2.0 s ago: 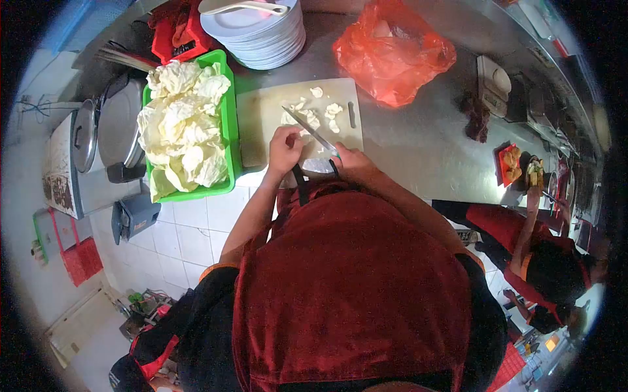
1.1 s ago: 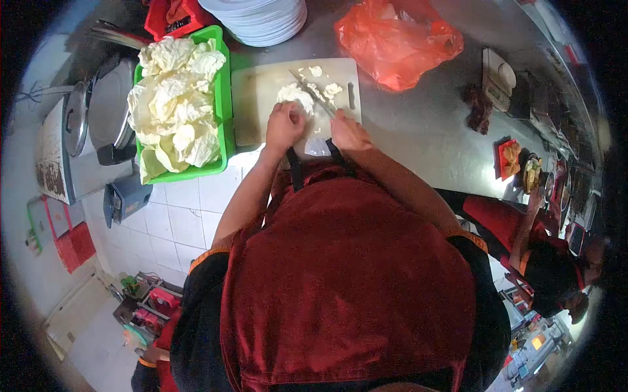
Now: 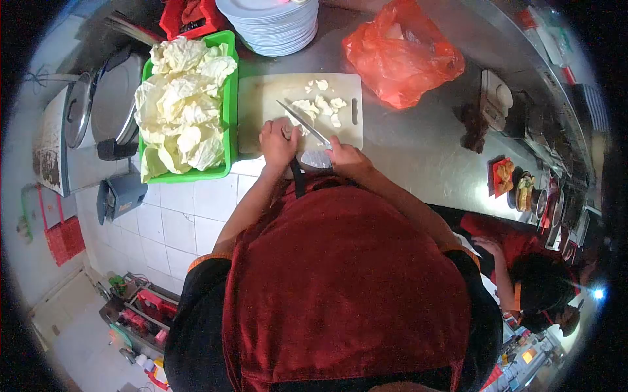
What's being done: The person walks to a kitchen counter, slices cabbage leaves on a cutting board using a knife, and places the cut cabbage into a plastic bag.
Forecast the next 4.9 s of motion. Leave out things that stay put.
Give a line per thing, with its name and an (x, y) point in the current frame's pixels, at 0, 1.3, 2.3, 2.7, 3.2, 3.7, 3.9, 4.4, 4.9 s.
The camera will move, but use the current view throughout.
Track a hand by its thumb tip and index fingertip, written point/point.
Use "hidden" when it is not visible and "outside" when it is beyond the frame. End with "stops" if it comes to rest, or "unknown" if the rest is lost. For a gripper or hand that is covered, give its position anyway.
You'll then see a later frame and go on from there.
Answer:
green-handled knife: (307, 126) (321, 118) (325, 121) (322, 119) (328, 120) (366, 143) (413, 164) (400, 168) (386, 145)
cabbage leaf: (294, 125) (303, 117) (290, 125) (424, 31) (404, 37) hidden hidden hidden hidden
handful of cabbage trimmings: (323, 106) (323, 106) (323, 106) (323, 106) (323, 106) (323, 106) (333, 101) (328, 99) (175, 54)
left hand: (295, 129)/(285, 119) (298, 129)/(294, 112) (292, 114)/(283, 102) (423, 25)/(422, 28) (406, 45)/(396, 47) (320, 86)/(309, 68) (353, 109)/(344, 81) (339, 101)/(331, 99) (205, 54)/(186, 40)
right hand: (328, 153)/(333, 143) (336, 145)/(343, 138) (340, 147)/(342, 147) (337, 148)/(340, 144) (343, 144)/(342, 140) (390, 165)/(388, 155) (426, 185)/(427, 182) (414, 191)/(417, 193) (402, 169)/(404, 167)

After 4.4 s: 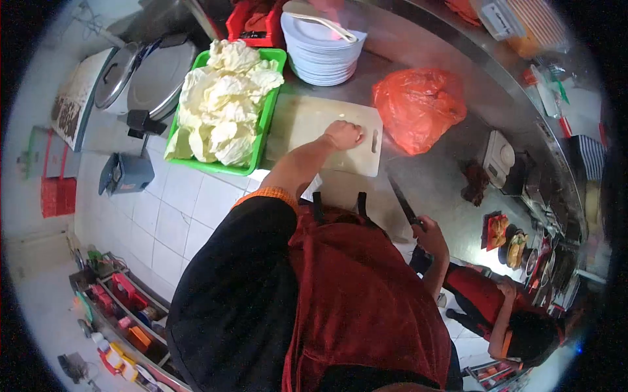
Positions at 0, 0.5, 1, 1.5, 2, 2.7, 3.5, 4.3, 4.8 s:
green-handled knife: (404, 204) (395, 182) (394, 168) (380, 142) (338, 133) (350, 135) (345, 139) (331, 147) (350, 168)
handful of cabbage trimmings: (351, 134) (233, 54) hidden hidden hidden hidden hidden hidden hidden
cabbage leaf: hidden hidden (202, 62) (331, 118) (337, 124) (334, 131) (332, 129) (332, 134) (340, 128)
left hand: (361, 137)/(354, 134) (262, 63)/(248, 45) (196, 65)/(193, 57) (317, 115)/(316, 116) (327, 135)/(321, 136) (323, 133)/(319, 133) (322, 131)/(311, 132) (319, 134)/(314, 132) (324, 125)/(317, 114)
right hand: (414, 225)/(416, 229) (405, 205)/(408, 204) (402, 196)/(404, 193) (384, 169)/(387, 168) (347, 163)/(352, 162) (355, 168)/(359, 164) (352, 169)/(357, 167) (341, 176)/(346, 175) (365, 192)/(364, 187)

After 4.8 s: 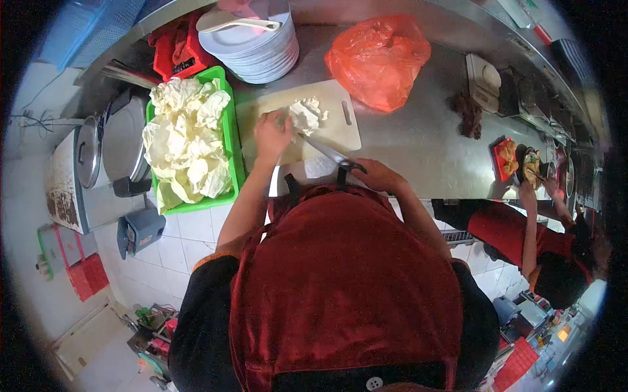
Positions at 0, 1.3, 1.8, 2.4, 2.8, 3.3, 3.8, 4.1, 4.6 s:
green-handled knife: (330, 152) (323, 124) (315, 129) stops
orange plastic bag: (379, 62) (379, 62) (379, 62) (379, 62) (380, 58) (383, 67) (370, 81) (393, 72) (369, 87)
cabbage leaf: (305, 117) (295, 100) (369, 117) (393, 40) hidden hidden hidden hidden hidden
left hand: (287, 120)/(277, 112) (287, 112)/(286, 107) (298, 120)/(286, 111) (293, 138)/(290, 135) (290, 140)/(289, 136) (345, 82)/(345, 72) (361, 50)/(359, 47) (372, 57)/(375, 53) (342, 77)/(357, 58)
right hand: (354, 171)/(352, 165) (338, 145)/(344, 140) (369, 112)/(367, 103) (399, 36)/(406, 30) (406, 79)/(400, 73) (383, 98)/(382, 88) (406, 118)/(409, 120) (402, 68)/(404, 59) (382, 108)/(388, 88)

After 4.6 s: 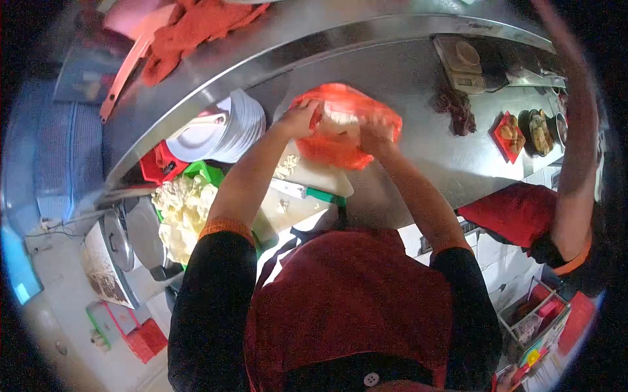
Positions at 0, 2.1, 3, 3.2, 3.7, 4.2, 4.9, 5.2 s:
green-handled knife: (303, 191) hidden (300, 182) (310, 177) (286, 193) (292, 181) (302, 200) (302, 200)
cabbage leaf: hidden hidden (226, 207) (282, 186) (275, 191) (280, 187) (327, 129) (332, 139)

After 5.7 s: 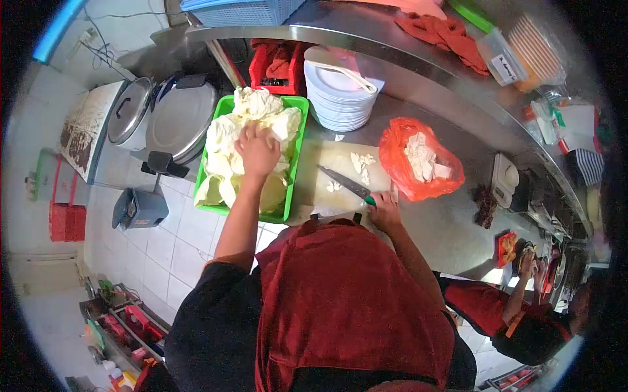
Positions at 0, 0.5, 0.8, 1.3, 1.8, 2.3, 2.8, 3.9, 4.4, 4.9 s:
green-handled knife: (348, 184) (387, 177) (373, 183) (356, 183) (355, 182) (357, 185) (354, 186) (369, 212) (387, 197) (377, 202)
cabbage leaf: (255, 137) (346, 149) (350, 167) (348, 180) (352, 179) (353, 178) (351, 175) (362, 165) (354, 171) (347, 162)
left hand: (272, 139)/(265, 130) (328, 149)/(333, 152) (341, 171)/(340, 179) (340, 178)/(334, 180) (342, 182)/(335, 177) (339, 179)/(335, 174) (338, 176)/(333, 172) (372, 144)/(371, 138) (341, 177)/(336, 162) (343, 158)/(338, 154)
right hand: (373, 206)/(374, 196) (391, 210)/(392, 208) (378, 211)/(383, 209) (363, 212)/(371, 208) (365, 217)/(370, 212) (369, 215)/(375, 208) (371, 213)/(374, 205) (373, 240)/(377, 229) (391, 229)/(394, 226) (382, 232)/(390, 225)

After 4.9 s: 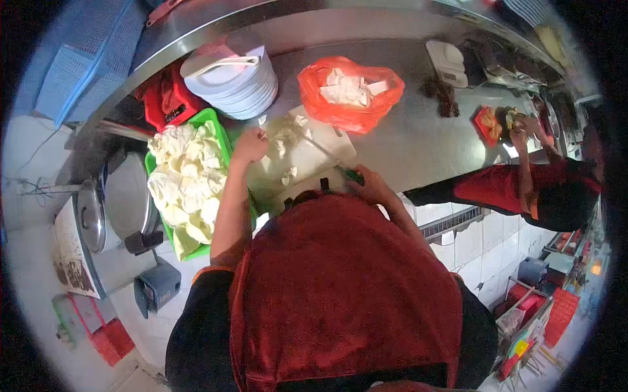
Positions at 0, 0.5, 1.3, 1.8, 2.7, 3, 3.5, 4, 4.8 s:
green-handled knife: (328, 156) (330, 169) (319, 154) (336, 151) (308, 150) (304, 153) (302, 153) (302, 148) (360, 143)
cabbage leaf: (279, 137) (343, 84) hidden hidden hidden hidden hidden hidden hidden
cabbage leaf: hidden hidden (163, 176) (160, 140) (294, 145) (302, 147) (303, 145) (301, 141) (305, 140)
left hand: (271, 138)/(265, 136) (305, 89)/(294, 83) (170, 180)/(151, 178) (141, 156)/(157, 155) (287, 153)/(276, 147) (284, 154)/(278, 152) (284, 153)/(280, 150) (287, 155)/(282, 153) (305, 143)/(287, 123)
right hand: (350, 182)/(354, 170) (348, 189)/(350, 180) (342, 175)/(345, 166) (355, 177)/(357, 170) (326, 170)/(339, 170) (322, 174)/(333, 171) (325, 177)/(330, 171) (323, 177)/(328, 167) (371, 170)/(375, 171)

